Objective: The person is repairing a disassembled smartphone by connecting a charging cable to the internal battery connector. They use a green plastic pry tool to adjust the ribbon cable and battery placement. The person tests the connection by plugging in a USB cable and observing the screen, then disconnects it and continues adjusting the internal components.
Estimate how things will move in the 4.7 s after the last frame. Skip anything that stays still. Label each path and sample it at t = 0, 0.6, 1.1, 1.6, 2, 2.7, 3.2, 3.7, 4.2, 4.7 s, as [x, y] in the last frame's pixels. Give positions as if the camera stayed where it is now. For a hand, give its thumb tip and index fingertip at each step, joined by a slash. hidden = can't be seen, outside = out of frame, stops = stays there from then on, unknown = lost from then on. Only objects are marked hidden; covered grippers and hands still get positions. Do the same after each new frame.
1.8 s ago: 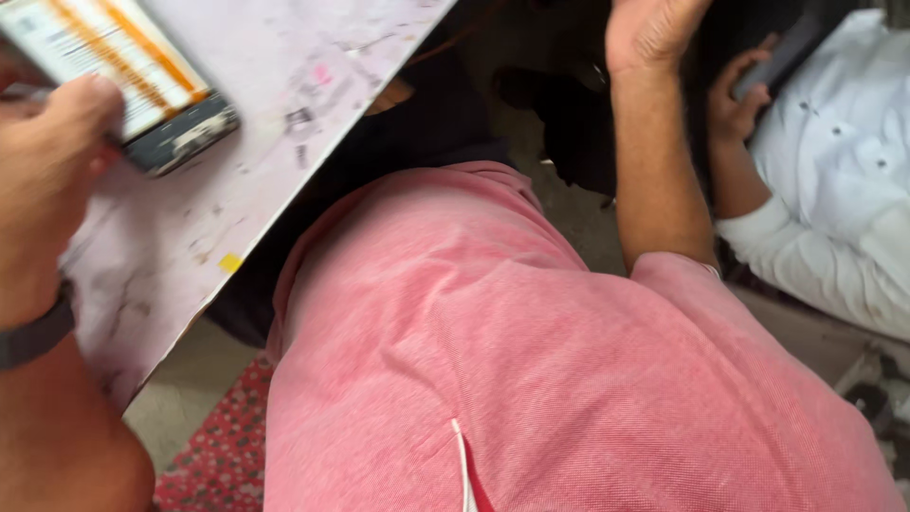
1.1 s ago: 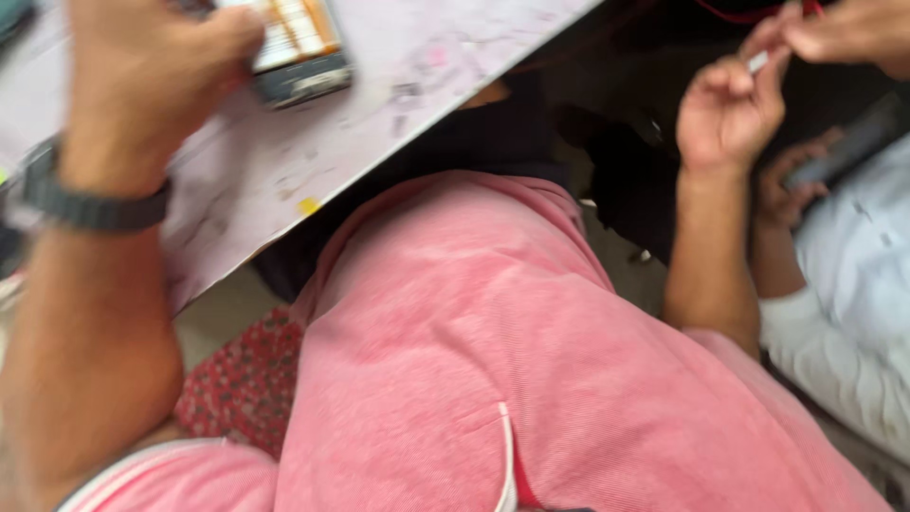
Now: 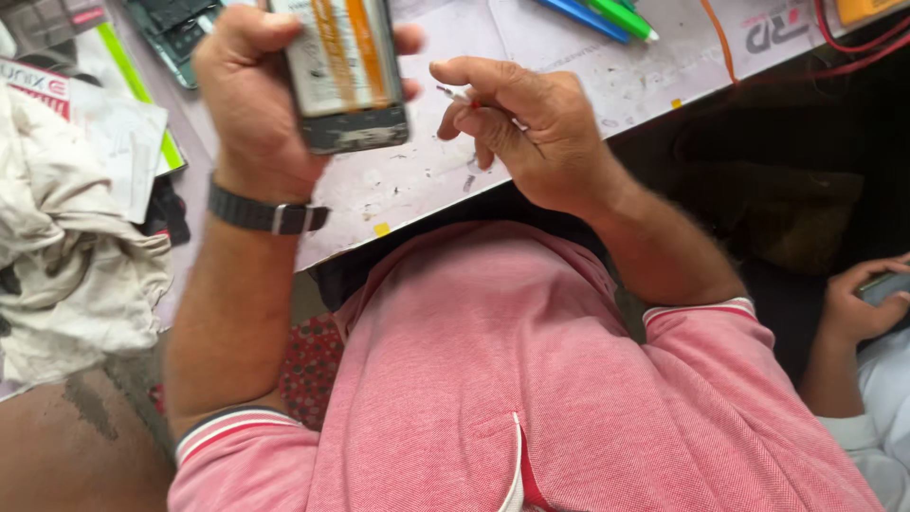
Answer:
opened black smartphone: [338, 50] [348, 56] [356, 60] [355, 63] [352, 64] [356, 64] [360, 64] [348, 39] [338, 9] [370, 3]
red USB charging cable: [469, 104] [539, 150] [538, 145] [541, 145] [544, 145] [548, 143] [449, 135] [429, 113] [472, 118] [515, 124]
left hand: [283, 20]/outside [332, 25]/[329, 22] [335, 28]/[335, 28] [334, 36]/[342, 28] [328, 36]/[334, 36] [330, 34]/[317, 44] [337, 39]/[335, 31] [293, 5]/outside [232, 5]/outside outside
right hand: [464, 115]/[445, 78] [403, 131]/[406, 117] [400, 129]/[405, 112] [402, 126]/[404, 111] [405, 121]/[410, 109] [406, 120]/[411, 109] [402, 139]/[423, 91] [377, 137]/[382, 3] [388, 111]/outside [424, 71]/outside

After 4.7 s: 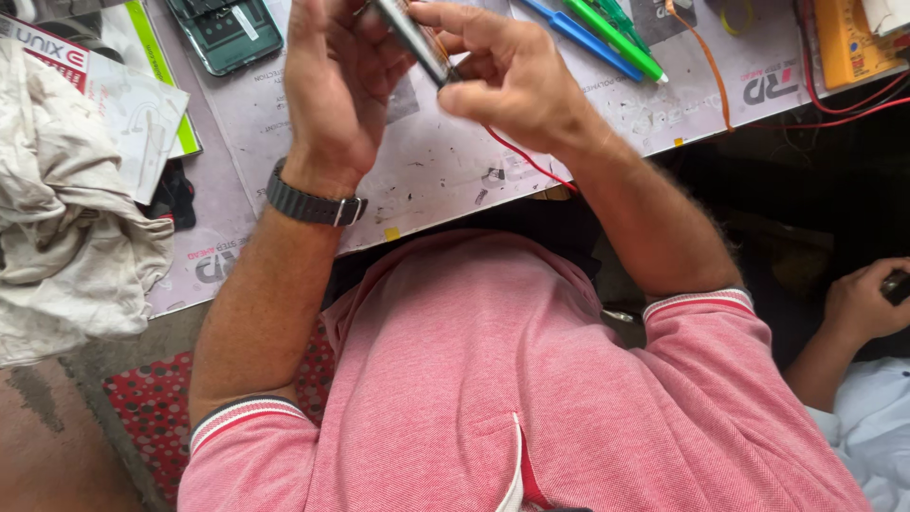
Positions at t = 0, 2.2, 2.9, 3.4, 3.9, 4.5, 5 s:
opened black smartphone: [407, 31] [447, 86] [447, 86] [395, 58] [442, 27] [426, 33] [428, 44]
red USB charging cable: [529, 158] [552, 160] [552, 160] [547, 144] [542, 130] [545, 157] [545, 157]
left hand: outside/[377, 3] [458, 34]/[446, 16] unknown
right hand: [450, 100]/[418, 14] [332, 163]/[372, 89] [362, 161]/[396, 99] [412, 135]/[414, 52] [489, 26]/[439, 20] [496, 50]/[433, 36] [476, 62]/[420, 29]

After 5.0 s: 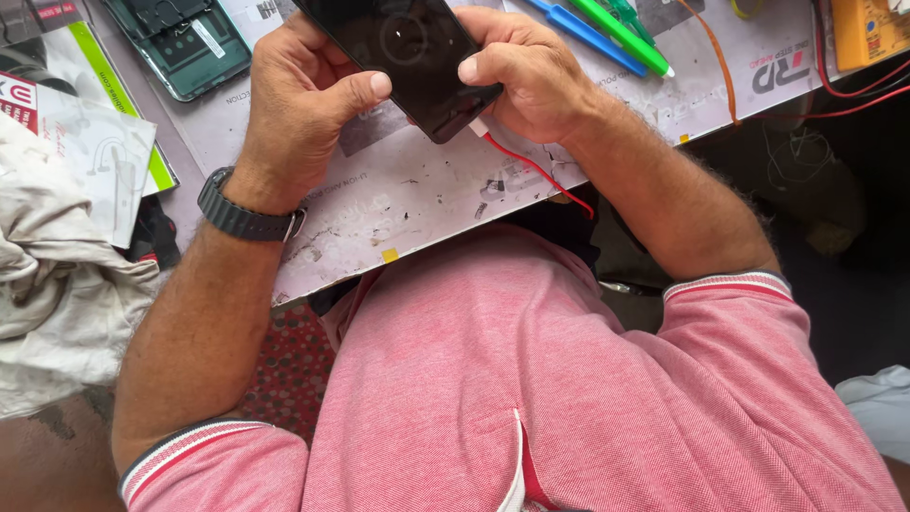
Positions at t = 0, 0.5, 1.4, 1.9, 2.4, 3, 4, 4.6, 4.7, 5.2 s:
opened black smartphone: [401, 46] [406, 52] [409, 58] [406, 59] [407, 59] [413, 71] [408, 66] [409, 69] [408, 67] [430, 91]
left hand: [389, 82]/[380, 37] [391, 95]/[388, 36] [393, 93]/[389, 44] [392, 97]/[389, 47] [393, 95]/[389, 46] [386, 91]/[381, 61] [390, 97]/[387, 59] [390, 100]/[390, 62] [388, 100]/[388, 61] [390, 92]/[382, 67]
right hand: [454, 66]/[390, 29] [458, 67]/[395, 31] [459, 70]/[389, 30] [458, 72]/[391, 36] [460, 73]/[394, 38] [454, 73]/[413, 58] [456, 77]/[389, 38] [456, 77]/[394, 43] [453, 75]/[394, 44] [453, 70]/[420, 57]

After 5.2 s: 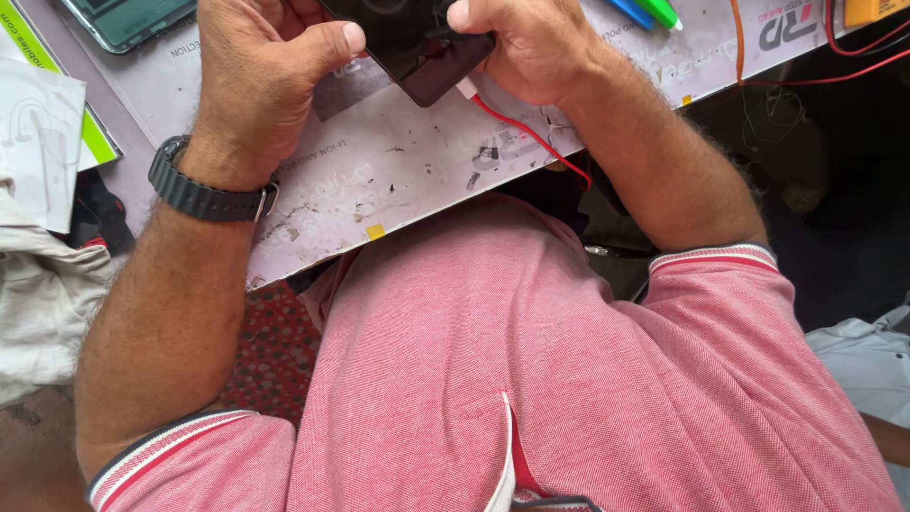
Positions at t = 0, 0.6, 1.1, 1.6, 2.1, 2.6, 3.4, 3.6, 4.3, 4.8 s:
opened black smartphone: [409, 31] [391, 16] [380, 8] stops
left hand: [361, 31]/outside [354, 43]/outside [358, 47]/outside [359, 48]/outside [359, 48]/[359, 2] [359, 48]/[359, 2] [359, 48]/[356, 3] [360, 49]/outside [363, 52]/[358, 4] [367, 55]/[361, 4]
right hand: [438, 5]/outside [433, 10]/outside [434, 19]/outside [435, 19]/outside [434, 18]/outside [435, 18]/outside [436, 21]/outside stops

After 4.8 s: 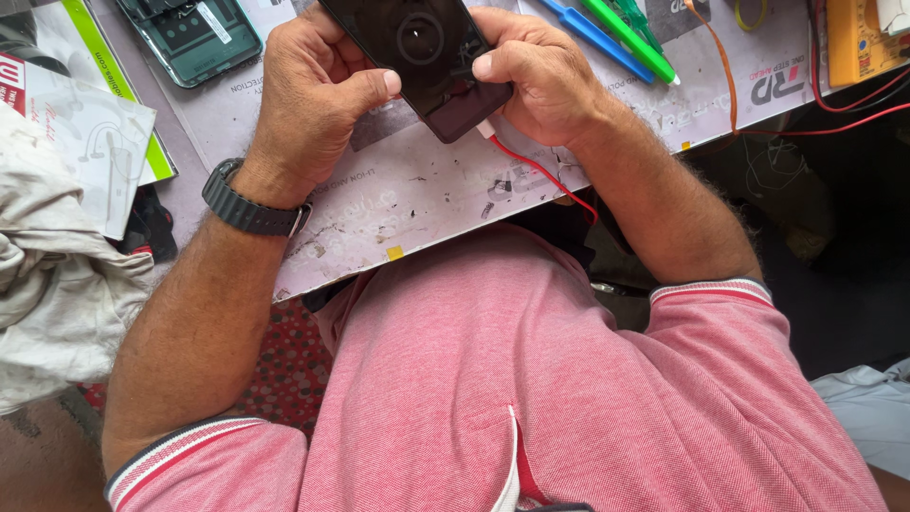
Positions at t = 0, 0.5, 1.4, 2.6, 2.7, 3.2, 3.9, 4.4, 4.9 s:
opened black smartphone: [417, 47] [418, 47] [415, 46] [391, 28] [397, 39] [397, 41] [402, 50] [405, 57] [404, 58]
left hand: [400, 85]/[398, 42] [399, 83]/[401, 41] [397, 82]/[396, 42] [397, 61]/outside [393, 59]/outside [400, 58]/outside [401, 62]/outside [404, 69]/outside [406, 74]/outside
right hand: [466, 61]/[401, 18] [472, 60]/[405, 18] [466, 57]/[397, 17] [437, 78]/[437, 50] [437, 28]/[428, 19] [431, 1]/outside [435, 13]/[422, 1] [439, 30]/[424, 14] [440, 32]/[424, 16]

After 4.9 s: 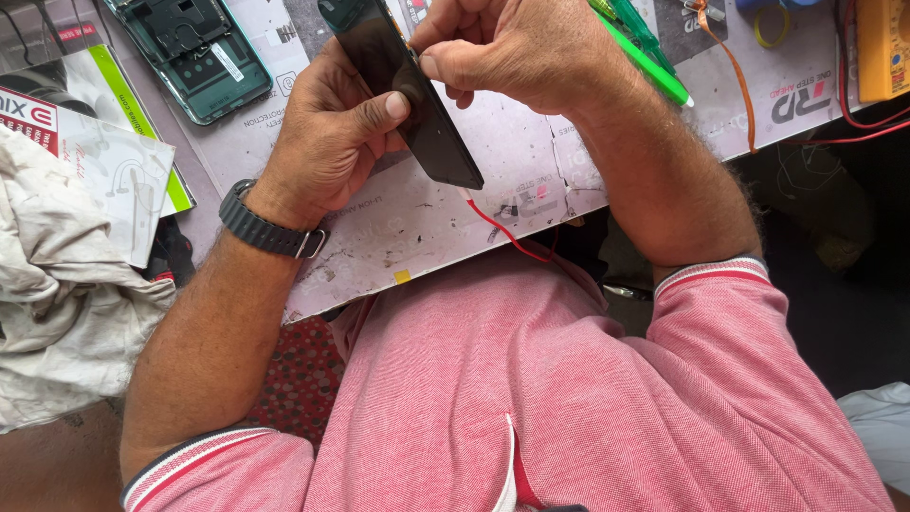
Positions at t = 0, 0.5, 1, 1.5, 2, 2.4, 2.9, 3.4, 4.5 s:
left hand: [400, 103]/[401, 35] [404, 105]/[405, 36] [405, 95]/[402, 39] [410, 97]/[409, 34] [425, 124]/[417, 44] [425, 129]/[414, 43] stops
right hand: [433, 63]/[418, 49] [439, 68]/[425, 49] [436, 67]/[428, 57] [435, 62]/[429, 51] [442, 70]/[439, 58] [447, 68]/[440, 54] [449, 70]/[441, 54] [451, 66]/[440, 46] [441, 65]/[439, 57]

